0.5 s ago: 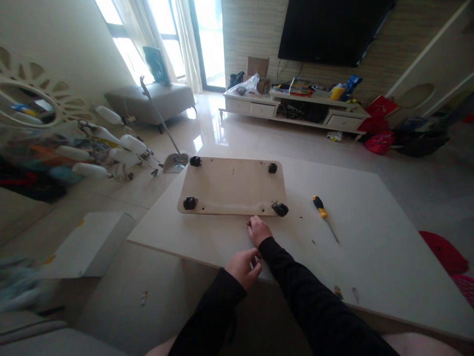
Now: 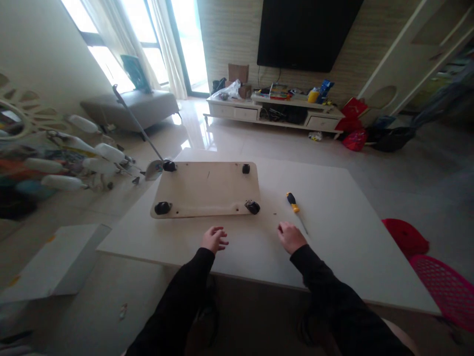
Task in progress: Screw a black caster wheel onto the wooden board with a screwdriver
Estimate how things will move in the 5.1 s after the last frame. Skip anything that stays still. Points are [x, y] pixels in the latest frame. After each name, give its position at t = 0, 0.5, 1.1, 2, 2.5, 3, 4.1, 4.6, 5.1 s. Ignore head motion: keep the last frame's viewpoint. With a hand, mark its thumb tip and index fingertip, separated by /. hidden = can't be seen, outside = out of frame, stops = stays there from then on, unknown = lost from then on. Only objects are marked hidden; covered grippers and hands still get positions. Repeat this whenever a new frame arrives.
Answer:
wooden board with casters: [207, 189] [207, 189] [208, 188] [209, 191] [215, 207] [217, 211] stops
black caster wheel: [253, 207] [253, 207] [251, 207] [251, 211] [259, 242] [267, 253] [263, 254] [260, 250] [262, 246]
left hand: [225, 233]/[225, 230] [226, 220]/[227, 217] [229, 214]/[229, 212] [228, 217]/[228, 215] [232, 242]/[232, 240] unknown
right hand: [274, 232]/[278, 232] [287, 232]/[291, 234] [292, 232]/[292, 234] [293, 234]/[292, 236] [295, 232]/[294, 235] [294, 238]/[294, 237] [299, 221]/[297, 222] [307, 223]/[306, 224] [305, 225]/[305, 226]

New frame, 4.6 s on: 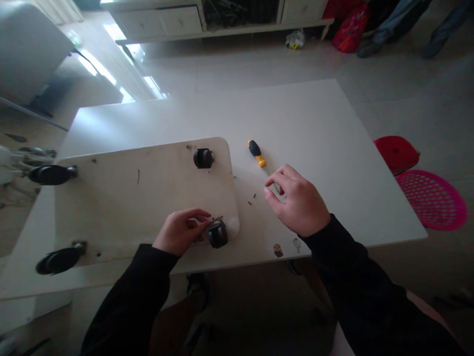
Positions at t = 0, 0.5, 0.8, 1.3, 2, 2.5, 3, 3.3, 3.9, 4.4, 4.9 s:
yellow and black screwdriver: [258, 156] [258, 156] [258, 156] [258, 156] [256, 155] [263, 164] [276, 181] [256, 188] [254, 190] [248, 190] [236, 196]
small dark screw: [255, 196] [255, 196] [255, 196] [255, 196] [255, 196] [255, 196] [255, 196] [251, 196] [240, 197] [226, 198] [218, 210]
left hand: [212, 223]/[209, 222] [211, 217]/[209, 214] [211, 217]/[211, 220] [208, 220]/[211, 223] [206, 219]/[210, 222] [191, 215]/[197, 214] [189, 207]/[194, 204] [194, 209]/[198, 205] [183, 206]/[187, 202] [200, 209]/[202, 207] [218, 212]/[219, 211]
right hand: [268, 189]/[267, 190] [266, 191]/[267, 192] [261, 194]/[262, 195] [282, 187]/[282, 190] [258, 168]/[254, 161] [265, 174]/[269, 167] [275, 192]/[274, 186] [258, 196]/[256, 193] [259, 197]/[252, 195] [224, 204]/[246, 195] [213, 216]/[234, 204]

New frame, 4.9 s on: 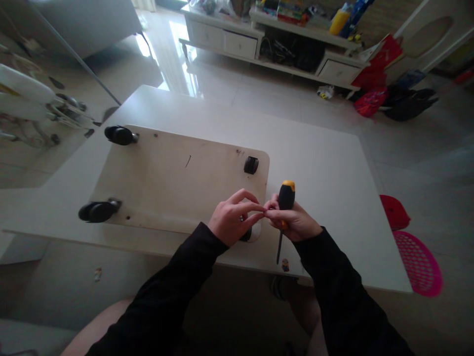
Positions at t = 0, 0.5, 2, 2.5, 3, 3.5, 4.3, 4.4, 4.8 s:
yellow and black screwdriver: [285, 205] [311, 196] [313, 191] [311, 186] [311, 186] [320, 193] [298, 203] stops
small dark screw: [265, 211] [252, 205] [246, 200] [246, 199] [245, 198] [258, 210] [242, 217] [242, 216] [245, 213]
left hand: [264, 213]/[264, 212] [251, 204]/[251, 205] [244, 201]/[244, 203] [244, 200]/[243, 202] [243, 200]/[243, 199] [231, 209]/[233, 206] [234, 219]/[236, 221] [234, 218]/[237, 222] [228, 220]/[242, 218]
right hand: [265, 215]/[277, 210] [314, 178]/[308, 193] [317, 177]/[307, 189] [312, 183]/[303, 181] [314, 181]/[305, 183] [314, 194]/[308, 192] [287, 208]/[292, 200] [285, 209]/[290, 200] [282, 210]/[287, 201]

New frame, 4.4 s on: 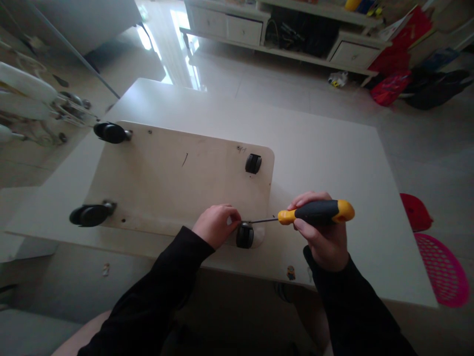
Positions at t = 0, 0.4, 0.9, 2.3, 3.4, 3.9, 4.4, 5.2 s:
yellow and black screwdriver: [309, 214] [305, 214] [302, 217] [293, 250] [281, 255] [283, 252] [266, 244] [277, 247]
left hand: [236, 222]/[239, 225] [229, 224]/[244, 222] [229, 229]/[237, 230] [236, 221]/[239, 224] stops
right hand: [293, 218]/[299, 208] [290, 219]/[295, 209] [286, 223]/[291, 214] [272, 252]/[270, 236] [265, 260]/[262, 242] [265, 252]/[274, 241] [278, 274]/[259, 224] [288, 262]/[289, 240]

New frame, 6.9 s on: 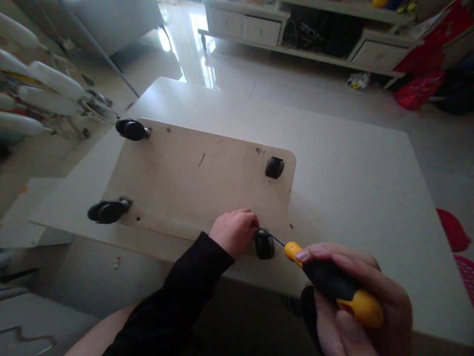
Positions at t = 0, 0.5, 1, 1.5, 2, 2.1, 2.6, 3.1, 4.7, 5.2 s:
yellow and black screwdriver: [328, 280] [327, 280] [330, 284] [323, 281] [321, 279] [321, 279] [314, 273] hidden [324, 291] [333, 289]
right hand: [337, 304]/[333, 265] [336, 308]/[341, 263] [336, 307]/[352, 268] [294, 281]/[328, 274] [344, 312]/[329, 253] [313, 284]/[346, 272] [315, 289]/[317, 253] unknown

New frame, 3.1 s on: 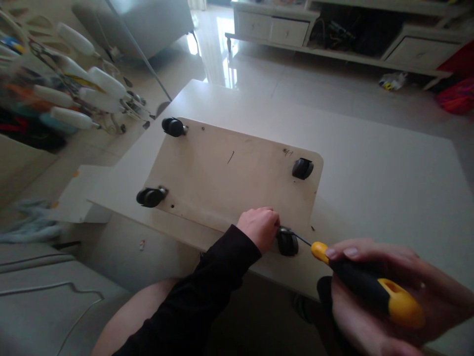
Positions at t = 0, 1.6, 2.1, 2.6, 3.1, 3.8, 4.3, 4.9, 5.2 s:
yellow and black screwdriver: hidden [366, 285] [377, 283] [392, 278] [376, 274] [382, 268] [383, 286] [374, 277] [378, 276]

